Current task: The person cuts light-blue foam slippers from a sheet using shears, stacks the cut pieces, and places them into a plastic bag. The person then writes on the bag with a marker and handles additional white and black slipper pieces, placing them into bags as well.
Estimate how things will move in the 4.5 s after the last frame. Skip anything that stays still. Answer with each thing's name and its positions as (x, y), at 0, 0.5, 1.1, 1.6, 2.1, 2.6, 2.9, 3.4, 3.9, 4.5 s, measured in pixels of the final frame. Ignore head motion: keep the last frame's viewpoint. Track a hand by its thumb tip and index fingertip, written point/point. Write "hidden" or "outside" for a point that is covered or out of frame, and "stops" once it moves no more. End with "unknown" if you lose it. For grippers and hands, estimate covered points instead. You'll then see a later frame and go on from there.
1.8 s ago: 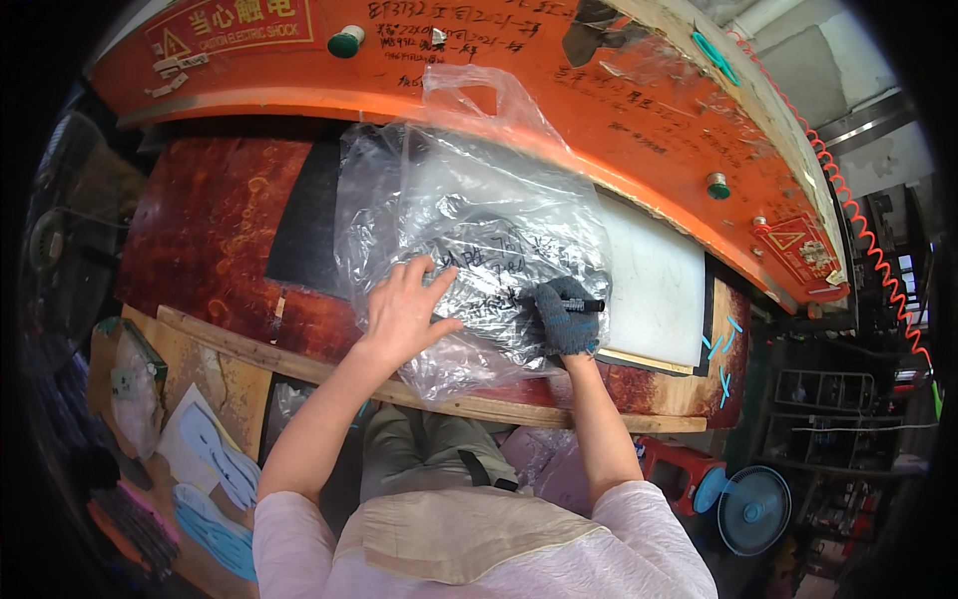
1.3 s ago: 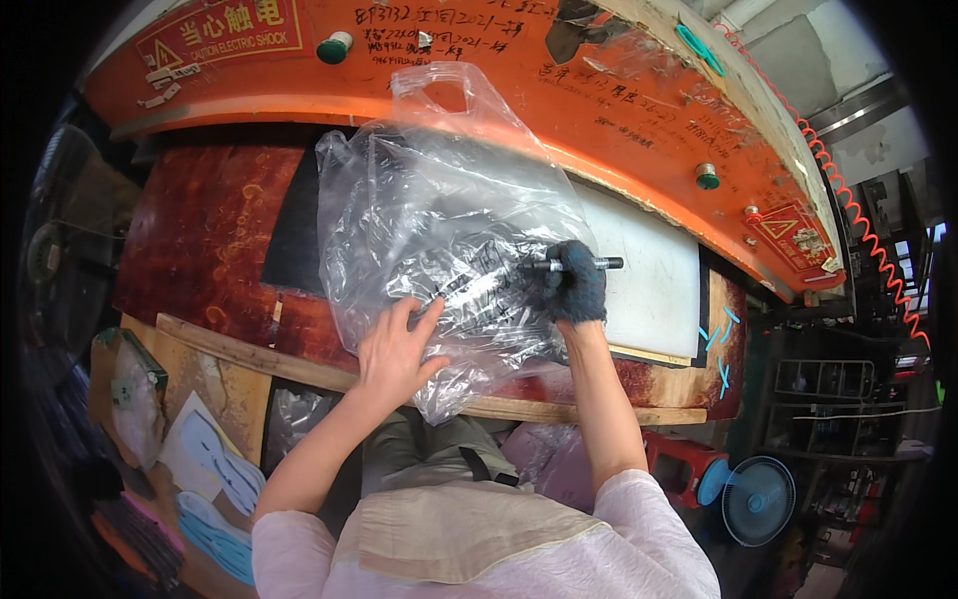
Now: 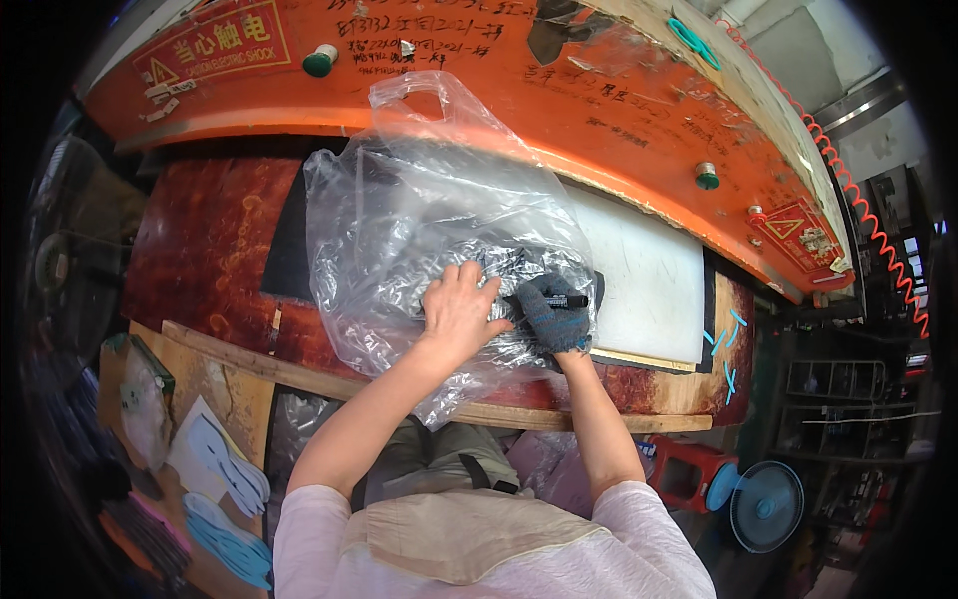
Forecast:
clear plastic bag: (446, 252) (445, 251) (445, 251) (445, 251) (441, 252) (435, 250) (430, 251) stops
black marker: (552, 301) (564, 298) (565, 290) (567, 294) (553, 241) (560, 246) (541, 243) (531, 250) (544, 249) (541, 243)
left hand: (503, 327)/(496, 283) (503, 327)/(496, 283) (504, 327)/(496, 284) (504, 326)/(496, 285) (509, 312)/(499, 283) (454, 277)/(452, 249) (452, 285)/(451, 253) stops
right hand: (525, 290)/(525, 291) (534, 283)/(535, 290) (535, 279)/(541, 286) (539, 280)/(543, 287) (554, 219)/(540, 231) (569, 222)/(550, 232) (529, 227)/(524, 239) (503, 243)/(509, 249) (511, 244)/(518, 250) (520, 232)/(526, 240)

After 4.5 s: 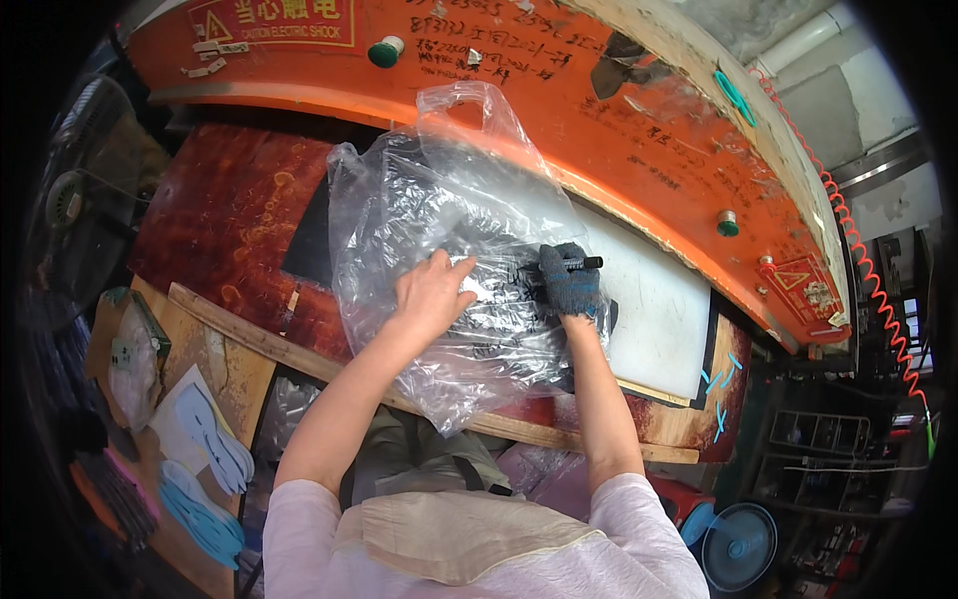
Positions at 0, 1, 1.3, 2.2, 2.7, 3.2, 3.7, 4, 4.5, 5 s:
black marker: (564, 265) (606, 253) (619, 250) (223, 495) (218, 488) (201, 501) (174, 548) (192, 533) (236, 528) (220, 489)
light-blue foam slipper piece: (193, 521) (193, 521) (193, 521) (193, 521) (210, 520) (188, 567) (193, 552) (204, 547) (233, 536) (220, 507)
left hand: (470, 297)/(470, 261) (469, 326)/(469, 304) (344, 433)/(340, 428) (247, 558)/(241, 554) (246, 553)/(252, 561) (208, 596)/(206, 594) (184, 579)/(173, 578) (201, 576)/(198, 572) (173, 520)/(178, 514) (185, 492)/(187, 486)
right hand: (547, 252)/(550, 260) (565, 243)/(569, 252) (630, 221)/(604, 230) (216, 495)/(222, 492) (212, 489)/(219, 489) (203, 509)/(200, 503) (193, 564)/(176, 554) (207, 554)/(197, 546) (240, 545)/(226, 523) (224, 512)/(214, 491)

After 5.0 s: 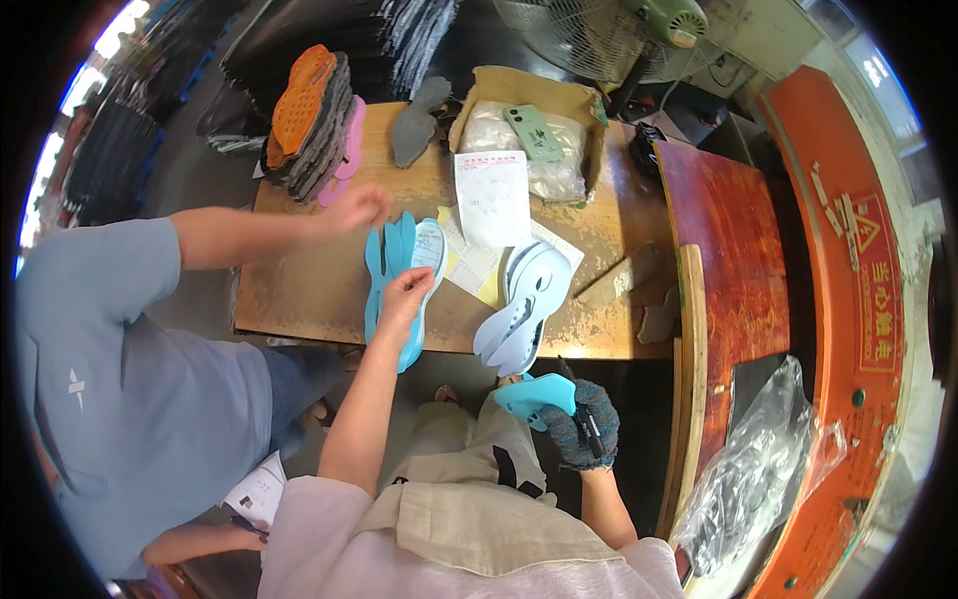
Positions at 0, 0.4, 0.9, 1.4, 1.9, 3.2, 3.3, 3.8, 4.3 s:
black marker: (582, 409) (573, 369) (537, 367) (535, 370) (524, 368) hidden hidden hidden hidden
light-blue foam slipper piece: (534, 398) (524, 367) (492, 374) (490, 389) (468, 393) (317, 524) (319, 542) (302, 593) outside
left hand: (432, 277)/(433, 272) (460, 318)/(468, 303) (481, 383)/(493, 363) (487, 399)/(499, 390) (458, 420)/(481, 393) (317, 527)/(315, 512) (316, 544)/(316, 530) (307, 590)/(303, 580) outside
right hand: (541, 412)/(558, 389) (533, 379)/(543, 353) (500, 386)/(507, 353) (498, 388)/(505, 356) (478, 376)/(485, 343) (429, 242)/(433, 223) (397, 287)/(396, 268) (354, 344)/(347, 329) (312, 356)/(303, 345)

